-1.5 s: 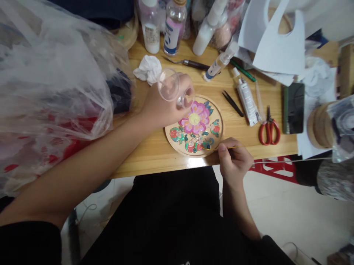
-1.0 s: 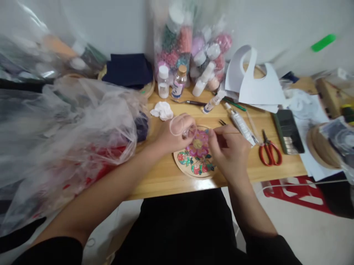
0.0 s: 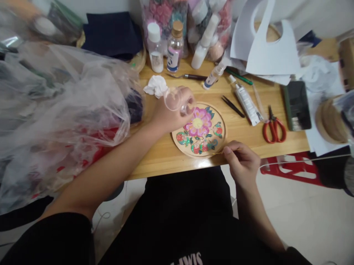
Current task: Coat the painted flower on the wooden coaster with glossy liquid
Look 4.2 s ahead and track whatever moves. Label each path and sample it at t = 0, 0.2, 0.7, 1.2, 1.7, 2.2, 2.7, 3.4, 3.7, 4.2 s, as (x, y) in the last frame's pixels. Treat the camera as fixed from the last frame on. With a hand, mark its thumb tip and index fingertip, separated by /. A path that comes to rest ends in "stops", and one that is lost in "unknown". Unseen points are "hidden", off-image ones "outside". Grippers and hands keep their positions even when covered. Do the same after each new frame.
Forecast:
thin wooden applicator stick: (228, 152) (228, 152) (231, 151) (228, 151) (228, 151) (228, 120) (213, 110) (227, 152) stops
right hand: (224, 148)/(224, 155) (221, 148)/(220, 156) (220, 150)/(220, 157) (216, 148)/(217, 157) (216, 148)/(217, 157) (217, 117)/(216, 125) (208, 108)/(208, 116) (218, 149)/(218, 158) (216, 150)/(216, 157) (215, 149)/(216, 158)

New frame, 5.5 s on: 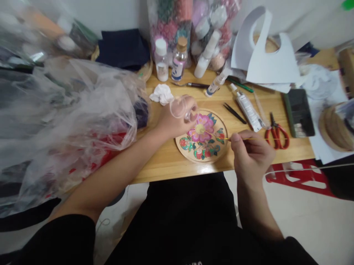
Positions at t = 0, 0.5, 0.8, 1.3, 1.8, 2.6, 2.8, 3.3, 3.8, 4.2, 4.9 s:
thin wooden applicator stick: (242, 139) (217, 112) (223, 118) (231, 155) (229, 156) (230, 157) (231, 157) (230, 157) (230, 158) (230, 158) (244, 148)
right hand: (232, 135)/(231, 145) (210, 113)/(211, 120) (218, 115)/(218, 123) (220, 152)/(221, 162) (219, 154)/(220, 162) (218, 154)/(220, 162) (218, 154)/(221, 163) (217, 155)/(220, 163) (217, 156)/(220, 163) (217, 156)/(220, 164) (235, 142)/(233, 151)

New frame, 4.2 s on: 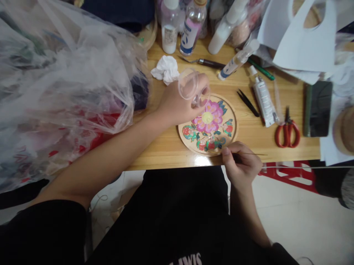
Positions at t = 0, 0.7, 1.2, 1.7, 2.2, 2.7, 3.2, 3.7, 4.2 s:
thin wooden applicator stick: (237, 152) (257, 144) (234, 100) (231, 103) (248, 141) (236, 154) (234, 155) (237, 155) (245, 150)
right hand: (222, 149)/(224, 157) (248, 136)/(242, 145) (226, 98)/(222, 107) (223, 99)/(221, 111) (242, 136)/(240, 145) (224, 151)/(224, 160) (222, 151)/(224, 161) (226, 151)/(226, 160) (241, 146)/(235, 152)

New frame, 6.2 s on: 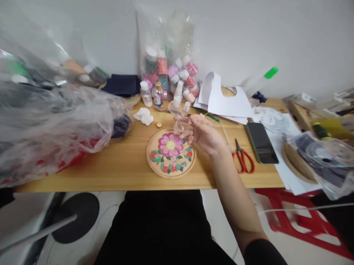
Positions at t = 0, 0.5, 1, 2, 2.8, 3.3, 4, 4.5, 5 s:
small clear plastic cup with hinged lid: (180, 124) (179, 125) (172, 129) (152, 134) (151, 128) (156, 119) (157, 123) stops
thin wooden applicator stick: (201, 118) (199, 121) (194, 126) (198, 125) (209, 173) (190, 106) (176, 126) (184, 124) (181, 124)
round wooden coaster with painted flower: (171, 154) (171, 154) (171, 154) (171, 154) (172, 161) stops
right hand: (191, 117)/(191, 124) (189, 119)/(188, 127) (188, 124)/(189, 129) (188, 120)/(193, 127) (206, 167)/(204, 173) (178, 113)/(178, 111) (169, 127)/(167, 127) (176, 129)/(177, 133) (172, 125)/(169, 125)

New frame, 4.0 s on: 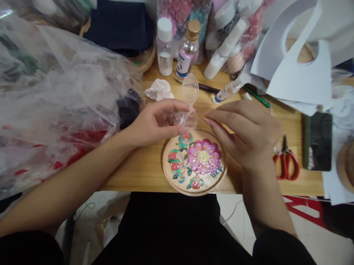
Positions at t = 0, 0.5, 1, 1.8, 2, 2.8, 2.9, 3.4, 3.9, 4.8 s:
thin wooden applicator stick: (220, 124) (237, 122) (231, 121) (231, 128) (227, 126) (216, 116) (214, 116) (221, 114) (222, 111) (233, 106)
left hand: (190, 133)/(191, 112) (191, 134)/(188, 112) (188, 130)/(195, 107) (188, 129)/(196, 104) (188, 130)/(196, 105) (187, 131)/(194, 109) (187, 131)/(194, 109) (188, 134)/(195, 112) (187, 137)/(193, 114) (184, 130)/(191, 113)
right hand: (207, 123)/(201, 122) (217, 127)/(220, 136) (210, 118)/(205, 119) (208, 124)/(201, 120) unknown

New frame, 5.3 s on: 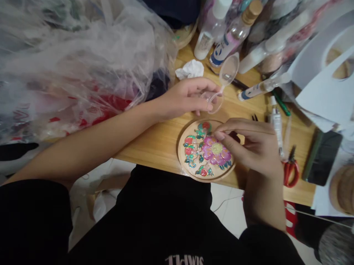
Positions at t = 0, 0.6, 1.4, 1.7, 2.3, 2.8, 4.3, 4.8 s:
small clear plastic cup with hinged lid: (216, 96) (215, 99) (214, 99) (216, 99) (216, 100) (216, 101) (214, 106) (216, 103)
thin wooden applicator stick: (238, 131) (228, 137) (228, 137) (232, 135) (237, 131) (228, 137) (246, 119) (276, 104)
left hand: (211, 108)/(221, 95) (213, 111)/(222, 98) (213, 112)/(222, 99) (212, 112)/(220, 100) (213, 110)/(222, 100) (214, 114)/(221, 101) (214, 126)/(222, 107) (211, 120)/(221, 105)
right hand: (215, 135)/(213, 139) (205, 139)/(203, 141) (206, 139)/(202, 141) (208, 138)/(204, 139) (210, 135)/(209, 135) (205, 140)/(201, 141) (233, 112)/(226, 115) (247, 108)/(242, 119)

